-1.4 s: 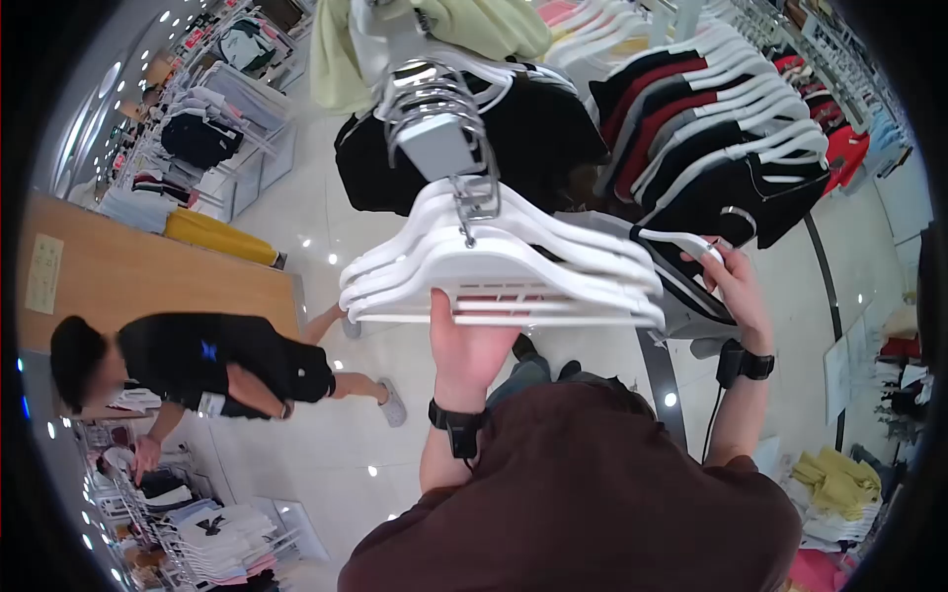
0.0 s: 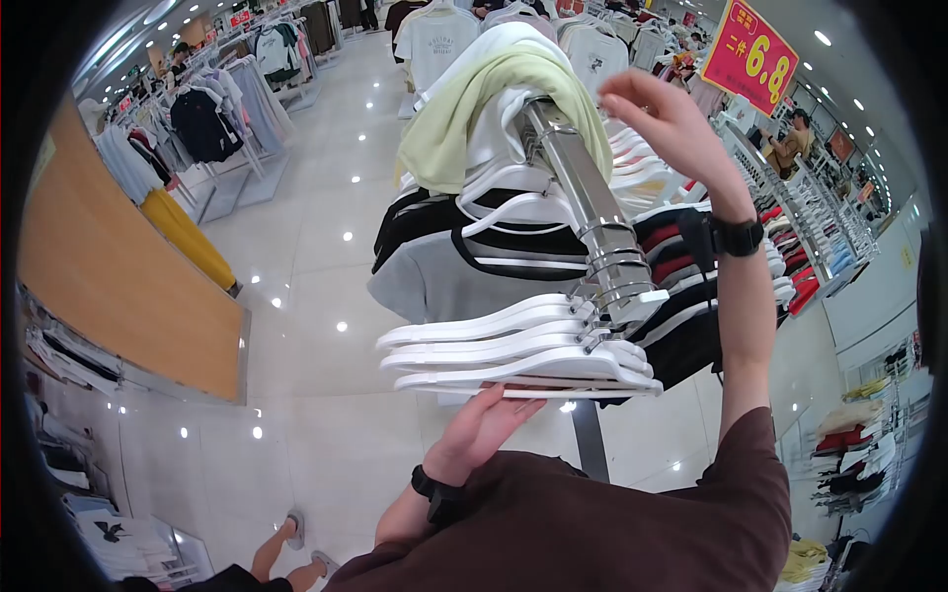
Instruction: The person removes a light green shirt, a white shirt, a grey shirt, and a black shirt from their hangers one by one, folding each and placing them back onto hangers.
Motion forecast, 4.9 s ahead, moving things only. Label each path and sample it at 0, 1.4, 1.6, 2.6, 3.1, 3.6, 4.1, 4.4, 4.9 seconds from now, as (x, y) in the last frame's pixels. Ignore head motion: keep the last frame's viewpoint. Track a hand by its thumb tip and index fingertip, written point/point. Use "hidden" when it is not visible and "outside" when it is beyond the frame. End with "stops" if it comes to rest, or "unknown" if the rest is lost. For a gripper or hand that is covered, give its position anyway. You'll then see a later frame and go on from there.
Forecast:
light green shirt: (474, 96) (798, 184) (826, 287) (566, 450) (560, 447) (584, 430) (545, 446) (549, 462) (627, 439)
bunch of empty white hangers: (518, 352) (530, 331) stops
left hand: (500, 381)/(526, 357) (522, 395)/(542, 387) (551, 411)/(572, 402) (613, 486)/(621, 473) (576, 457)/(577, 453) (554, 446)/(557, 440) (547, 429)/(555, 432) (610, 443)/(612, 422) (580, 477)/(587, 460)

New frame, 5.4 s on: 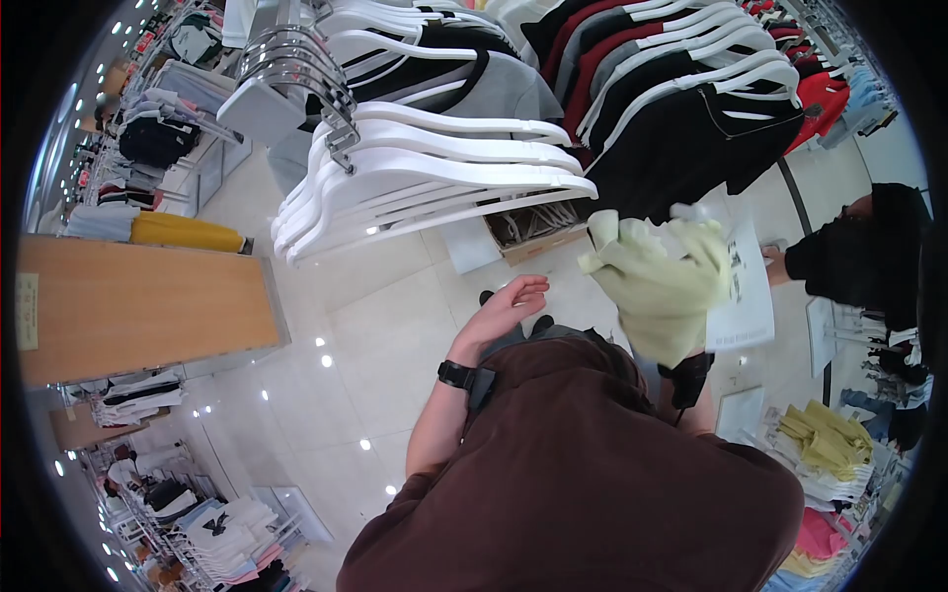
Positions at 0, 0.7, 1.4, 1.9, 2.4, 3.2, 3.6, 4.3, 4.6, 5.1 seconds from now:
light green shirt: (659, 281) (650, 314) (522, 304) (554, 298) (628, 310) (421, 310) (404, 301) (401, 290) (425, 270) (397, 279)
white plastic hanger: hidden hidden hidden hidden hidden hidden hidden (371, 85) (379, 84) (690, 127)
left hand: (542, 302)/(548, 285) (534, 299)/(541, 288) (499, 403)/(505, 427) (498, 338)/(493, 328) (547, 348)/(531, 334) (367, 279)/(373, 266) (392, 292)/(399, 274) (380, 262)/(383, 248) (386, 253)/(392, 233) (378, 255)/(392, 245)
right hand: (706, 289)/(664, 276) (742, 298)/(725, 283) (572, 329)/(551, 267) (623, 264)/(589, 246) (696, 280)/(685, 283) (485, 366)/(470, 358) (466, 91)/(449, 84) (442, 74)/(444, 63) (457, 40)/(461, 33) (749, 199)/(718, 179)

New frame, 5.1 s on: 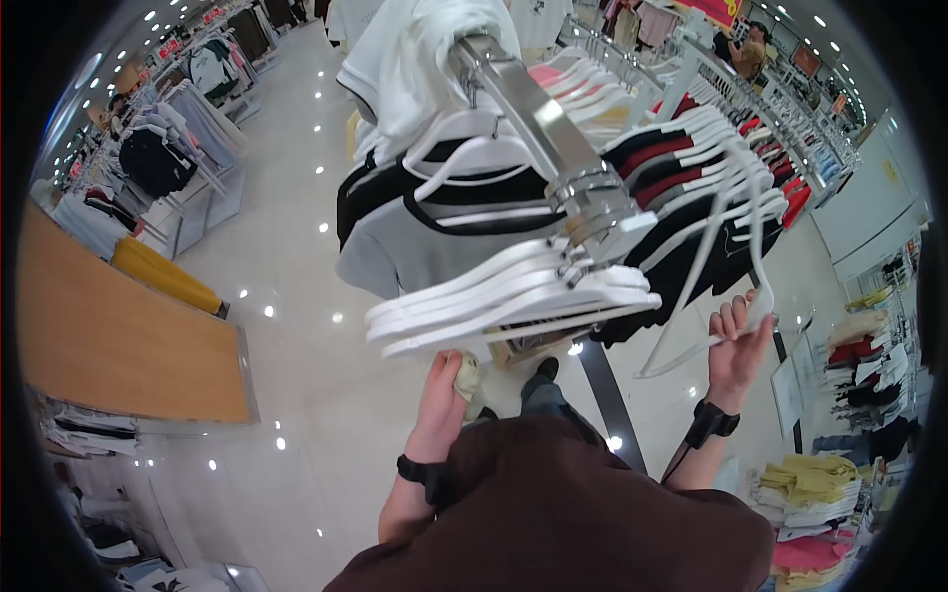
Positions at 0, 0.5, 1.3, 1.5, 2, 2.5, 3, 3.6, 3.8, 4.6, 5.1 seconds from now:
light green shirt: (470, 379) (493, 387) (476, 383) (472, 386) (502, 390) (517, 390) (506, 381) (501, 394) (507, 396) (517, 392) (533, 390)
white plastic hanger: (733, 263) (652, 345) (562, 373) (550, 377) (548, 376) (554, 373) (523, 371) (517, 381) (522, 386) (545, 383) (570, 382)
left hand: (453, 354)/(463, 346) (462, 366)/(479, 350) (418, 362)/(428, 347) (415, 369)/(426, 363) (463, 380)/(467, 375) (483, 393)/(484, 380) (415, 395)/(414, 387) (406, 394)/(413, 386) (417, 398)/(421, 389) (443, 390)/(446, 384) (497, 384)/(497, 373)
right hand: (768, 309)/(747, 297) (742, 355)/(687, 357) (583, 387)/(596, 381) (581, 388)/(594, 382) (558, 389)/(564, 374) (577, 384)/(579, 370) (612, 376)/(601, 357) (603, 368)/(598, 367) (606, 372)/(601, 377) (628, 374)/(619, 377) (601, 395)/(598, 387)

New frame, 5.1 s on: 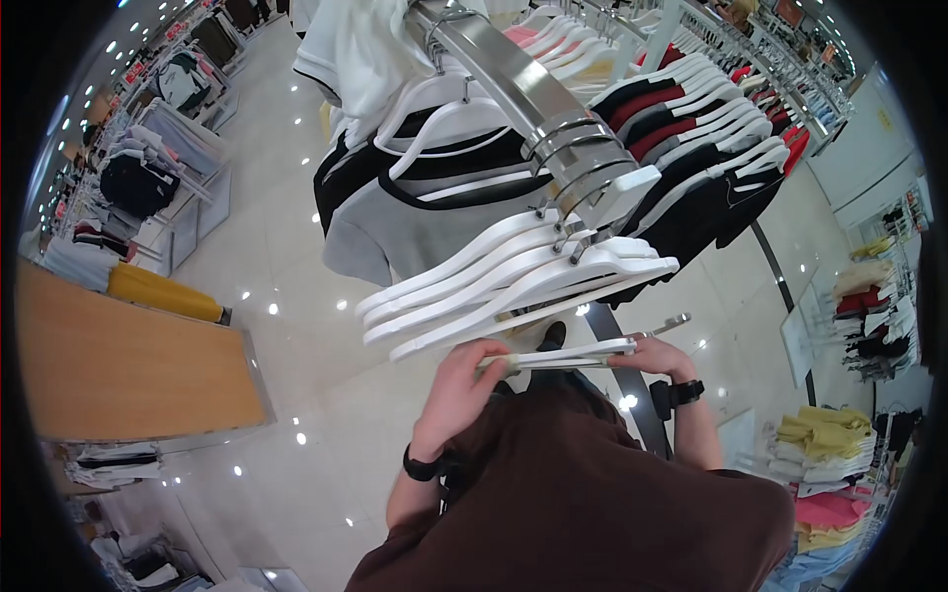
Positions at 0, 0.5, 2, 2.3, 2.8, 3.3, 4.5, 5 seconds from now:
light green shirt: (541, 363) (576, 341) (452, 260) (407, 265) stops
white shirt with black trim: (363, 52) (363, 52) (363, 52) (363, 52) (356, 31) (353, 14) hidden (734, 315)
white plastic hanger: (578, 352) (605, 319) (497, 168) (483, 162) stops
bunch of empty white hangers: (511, 281) (497, 269) (508, 312) (503, 302) (500, 258) stops
left hand: (501, 362)/(500, 351) (505, 331)/(502, 271) (490, 360)/(504, 319) (485, 349)/(503, 315) (457, 359)/(473, 323) (471, 371)/(494, 342) (479, 384)/(500, 362) (580, 463)/(609, 394)
right hand: (612, 362)/(608, 353) (642, 332)/(637, 325) (579, 178)/(574, 138) outside outside outside unknown

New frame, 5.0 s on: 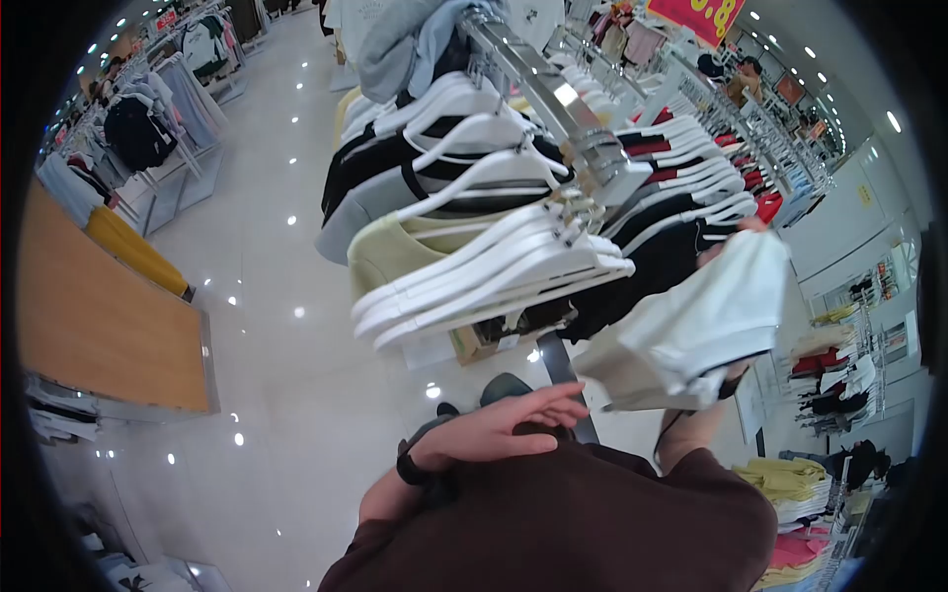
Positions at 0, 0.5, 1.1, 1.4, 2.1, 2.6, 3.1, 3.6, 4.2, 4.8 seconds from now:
white shirt with black trim: (696, 326) (614, 351) (595, 390) (584, 394) (612, 413) (595, 432) (517, 423) (513, 424) (507, 439) (523, 409)
white plastic hanger: hidden hidden hidden hidden hidden hidden hidden (549, 220) (662, 188) (692, 328)
left hand: (554, 447)/(582, 386) (584, 364)/(584, 343) (619, 407)/(612, 412) (628, 426)/(616, 429) (570, 417)/(560, 404) (559, 430)/(553, 421) (494, 403)/(493, 393) (518, 414)/(518, 408) (500, 419)/(500, 415) (518, 384)/(520, 380)
right hand: (764, 255)/(749, 223) (670, 326)/(637, 312) (597, 387)/(594, 367) (628, 391)/(605, 389) (655, 375)/(647, 385) (643, 395)/(634, 405) (640, 376)/(631, 359) (602, 247)/(580, 244) (707, 241)/(700, 246) (722, 365)/(696, 352)

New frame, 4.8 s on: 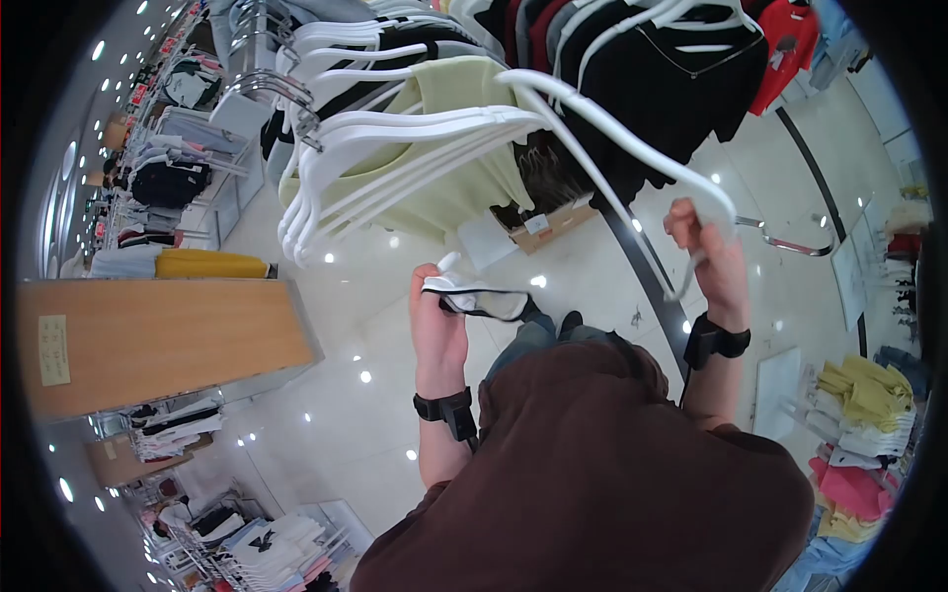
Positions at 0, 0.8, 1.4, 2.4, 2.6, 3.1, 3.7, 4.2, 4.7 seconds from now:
white shirt with black trim: (481, 300) (547, 314) (543, 292) stops
white plastic hanger: (644, 170) (540, 289) (594, 272) (471, 244) (390, 205) (351, 163) (362, 166) (401, 171) (401, 171)
left hand: (441, 278)/(438, 273) (493, 309)/(485, 293) (444, 281)/(447, 271) (414, 296)/(407, 295) (346, 284)/(342, 287) (324, 245)/(321, 247) (329, 233)/(332, 229) (497, 371)/(497, 376) (507, 383)/(501, 386)
right hand: (707, 225)/(670, 207) (677, 240)/(626, 259) (666, 259)/(648, 281) (467, 224)/(470, 212) (338, 170)/(341, 167) (283, 152)/(296, 143) (323, 153)/(313, 122) (646, 164)/(646, 142) (690, 344)/(695, 349)

